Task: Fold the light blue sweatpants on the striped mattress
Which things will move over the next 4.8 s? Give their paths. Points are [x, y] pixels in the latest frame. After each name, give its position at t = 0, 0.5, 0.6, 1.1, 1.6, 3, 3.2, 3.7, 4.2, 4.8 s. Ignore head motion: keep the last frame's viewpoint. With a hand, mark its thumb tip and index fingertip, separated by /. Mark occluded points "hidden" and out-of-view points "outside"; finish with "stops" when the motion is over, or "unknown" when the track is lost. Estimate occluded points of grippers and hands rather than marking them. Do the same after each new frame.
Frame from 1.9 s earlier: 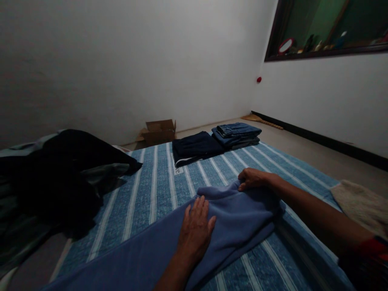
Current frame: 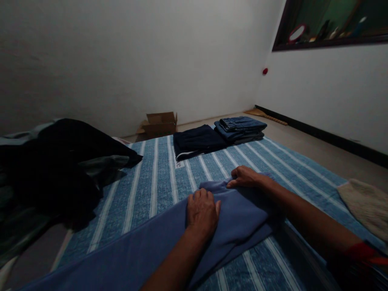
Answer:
light blue sweatpants: [169, 239] [184, 235] [186, 235] [193, 231] [175, 224] [174, 229] [175, 228] [180, 221] [184, 217] [195, 222]
left hand: [218, 201]/[213, 198] [221, 187]/[216, 188] [221, 186]/[215, 189] [218, 180]/[214, 184] [235, 201]/[230, 184] [232, 212]/[234, 197] [234, 214]/[234, 198] [235, 219]/[232, 196] [235, 225]/[232, 196] [245, 234]/[252, 221]
right hand: [227, 187]/[235, 184] [227, 185]/[237, 183] [227, 184]/[237, 183] [227, 181]/[235, 184] [230, 178]/[238, 179] [239, 234]/[241, 247] [235, 234]/[232, 250] [253, 220]/[250, 232] [258, 220]/[261, 225] [279, 197]/[282, 198]

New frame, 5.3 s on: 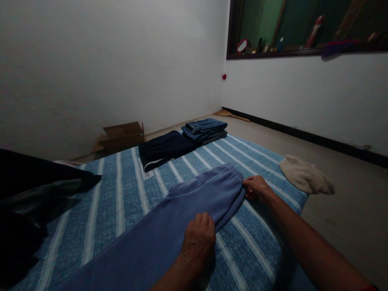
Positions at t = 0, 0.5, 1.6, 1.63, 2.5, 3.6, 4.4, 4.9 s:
light blue sweatpants: [169, 231] [167, 229] [168, 230] [168, 230] [168, 224] [176, 212] [174, 205] [176, 205]
left hand: [205, 228]/[210, 229] [200, 229]/[208, 228] [204, 229]/[210, 221] [204, 228]/[209, 222] [199, 234]/[206, 236] [233, 195]/[226, 182] [209, 168]/[211, 174] [217, 170]/[219, 177]
right hand: [240, 184]/[243, 184] [242, 180]/[243, 178] [235, 178]/[240, 178] [236, 178]/[240, 178] [238, 180]/[243, 180] [222, 171]/[226, 175] [214, 192]/[211, 192] [213, 185]/[211, 184]

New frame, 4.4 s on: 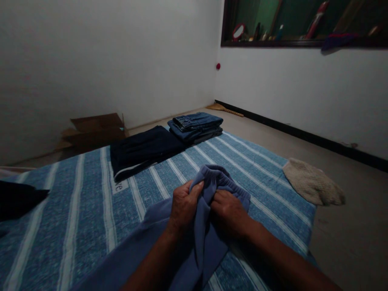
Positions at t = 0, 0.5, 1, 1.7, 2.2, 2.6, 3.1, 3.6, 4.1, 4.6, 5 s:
light blue sweatpants: [152, 242] [155, 241] [159, 243] [157, 250] [155, 253] [153, 255] stops
left hand: [204, 183]/[206, 190] [215, 189]/[217, 196] [218, 196]/[220, 204] [231, 210]/[232, 212] [219, 215]/[220, 204] [218, 227]/[214, 204] [224, 246]/[220, 210] [223, 248]/[220, 210] [219, 252]/[217, 209] [226, 250]/[217, 208] [226, 248]/[214, 206]
right hand: [210, 211]/[206, 210] [208, 200]/[206, 198] [210, 198]/[209, 187] [237, 174]/[226, 180] [230, 193]/[230, 190] [230, 197]/[231, 198] [233, 200]/[235, 200] [224, 183]/[217, 174] [228, 179]/[232, 176] [227, 181]/[232, 180] [231, 180]/[235, 183]

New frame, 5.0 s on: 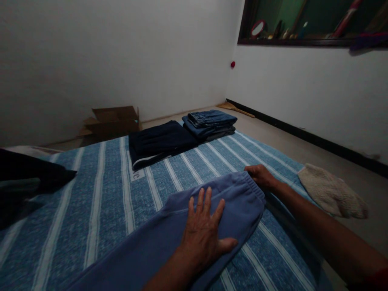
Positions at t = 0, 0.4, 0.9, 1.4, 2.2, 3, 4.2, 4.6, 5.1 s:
light blue sweatpants: [165, 241] [165, 242] [166, 242] [167, 242] [146, 248] outside outside outside outside
right hand: [243, 178]/[247, 181] [249, 169]/[250, 176] [246, 175]/[250, 184] [245, 178]/[247, 176] [223, 205]/[223, 182] [231, 223]/[227, 200] [255, 199]/[253, 181] [201, 265]/[195, 249] outside

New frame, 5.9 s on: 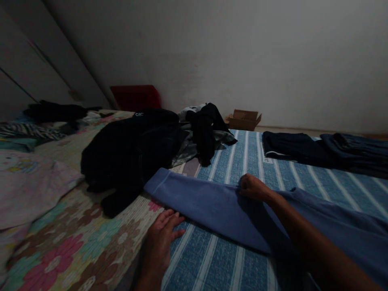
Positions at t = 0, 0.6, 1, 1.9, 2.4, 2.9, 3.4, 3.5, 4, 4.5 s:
light blue sweatpants: [261, 221] [261, 223] [261, 225] [273, 213] [276, 218] [276, 213] [305, 221] [312, 221] [317, 224] [330, 231]
left hand: [179, 213]/[176, 210] [178, 213]/[176, 211] [177, 215]/[175, 212] [164, 192]/[160, 199] unknown
right hand: [242, 193]/[245, 194] [238, 188]/[241, 191] [237, 191]/[238, 185] [227, 213]/[229, 192] [218, 218]/[223, 192] [225, 202]/[225, 189] [276, 195]/[273, 192] [269, 202]/[271, 187] [275, 204]/[277, 188] [280, 200]/[282, 186]

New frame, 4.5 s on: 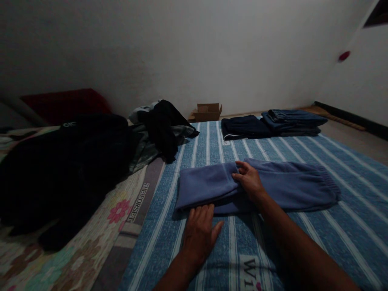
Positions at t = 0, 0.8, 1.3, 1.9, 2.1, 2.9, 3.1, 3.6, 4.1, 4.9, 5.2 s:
light blue sweatpants: [264, 184] [249, 187] [238, 189] [258, 183] [261, 184] [249, 181] [249, 181] [249, 181] [253, 169] [247, 171] [247, 171]
left hand: [219, 221]/[214, 206] [207, 201]/[198, 189] [203, 208]/[200, 193] [210, 214]/[198, 203] [207, 222]/[198, 209] unknown
right hand: [231, 174]/[234, 163] [161, 151]/[164, 137] [137, 161]/[136, 150] [219, 165]/[220, 153] [231, 175]/[230, 163] [261, 184]/[255, 178] [267, 197]/[259, 188] [267, 207]/[265, 193] [325, 191]/[327, 190] [301, 191]/[301, 193] [280, 189]/[278, 193]

